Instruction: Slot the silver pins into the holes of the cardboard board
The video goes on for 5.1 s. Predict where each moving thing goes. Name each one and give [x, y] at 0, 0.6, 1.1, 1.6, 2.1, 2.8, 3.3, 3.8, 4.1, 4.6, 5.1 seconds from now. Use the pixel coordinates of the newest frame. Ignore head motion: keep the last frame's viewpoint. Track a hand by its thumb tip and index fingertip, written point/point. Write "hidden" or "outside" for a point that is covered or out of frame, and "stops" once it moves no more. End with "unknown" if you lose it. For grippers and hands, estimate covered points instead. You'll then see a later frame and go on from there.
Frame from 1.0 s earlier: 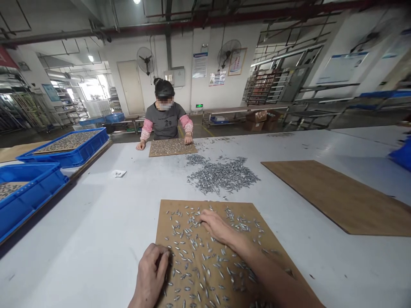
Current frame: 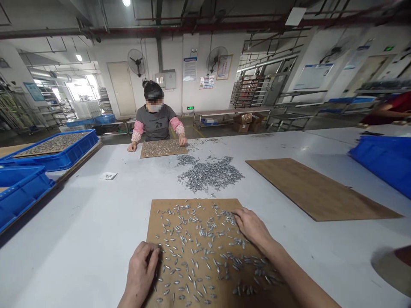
left hand: [158, 248]/[159, 253] [156, 248]/[158, 252] [156, 249]/[159, 253] [156, 250]/[160, 255] [153, 251]/[157, 253] [157, 227]/[162, 227] [161, 224]/[162, 228] [159, 230]/[161, 235] [159, 231]/[161, 235] [160, 231]/[162, 235] [158, 229]/[162, 231]
right hand: [233, 215]/[226, 213] [222, 204]/[216, 203] [210, 228]/[201, 232] [207, 222]/[200, 225] [198, 217]/[191, 219] [220, 268]/[213, 266] [216, 282]/[210, 278] unknown

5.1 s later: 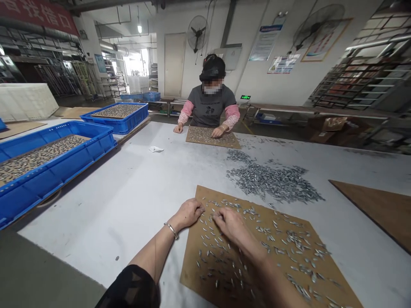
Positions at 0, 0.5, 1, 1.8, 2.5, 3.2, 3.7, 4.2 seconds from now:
left hand: [201, 210]/[205, 213] [197, 215]/[199, 217] [199, 213]/[200, 215] [200, 210]/[198, 212] [190, 209]/[194, 214] stops
right hand: [217, 216]/[215, 221] [219, 223]/[217, 226] [210, 223]/[210, 228] [235, 223]/[236, 231] [219, 219]/[218, 223] [213, 219]/[213, 224] [221, 214]/[221, 220] [226, 225]/[227, 231]

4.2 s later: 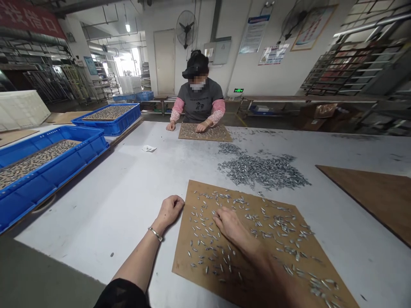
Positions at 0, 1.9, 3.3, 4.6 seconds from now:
right hand: [217, 215]/[217, 221] [213, 212]/[212, 217] [218, 216]/[218, 224] [209, 201]/[209, 205]

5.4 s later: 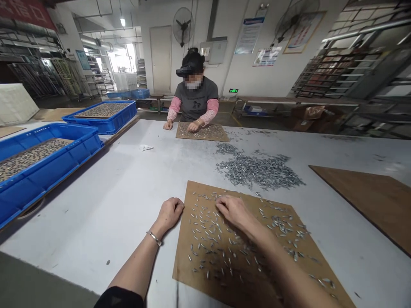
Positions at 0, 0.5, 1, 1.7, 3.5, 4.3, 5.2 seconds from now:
right hand: [218, 205]/[216, 210] [219, 221]/[218, 227] [224, 217]/[223, 222] [232, 231]/[234, 241] unknown

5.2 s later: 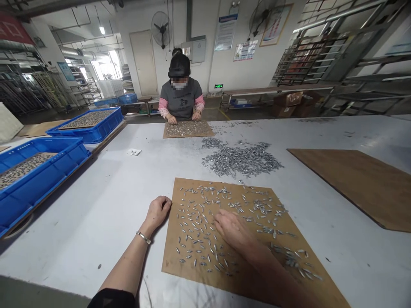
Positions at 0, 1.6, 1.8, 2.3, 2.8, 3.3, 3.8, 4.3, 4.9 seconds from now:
right hand: [218, 219]/[219, 229] [220, 211]/[219, 215] [225, 216]/[226, 222] [226, 228]/[225, 234] unknown

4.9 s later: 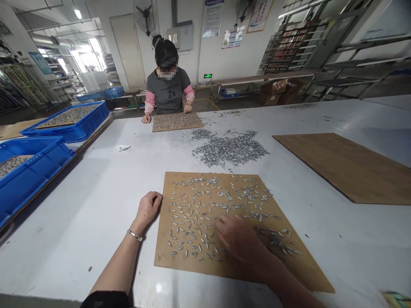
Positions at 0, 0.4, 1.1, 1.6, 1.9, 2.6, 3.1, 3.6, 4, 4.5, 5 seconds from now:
right hand: [222, 229]/[221, 236] [219, 227]/[222, 236] [220, 224]/[222, 236] [235, 230]/[237, 240] [234, 232]/[234, 242] [233, 232]/[233, 241] [226, 215]/[224, 222] [232, 227]/[231, 235] [232, 226]/[231, 234] [234, 224]/[235, 233] [222, 216]/[224, 226]

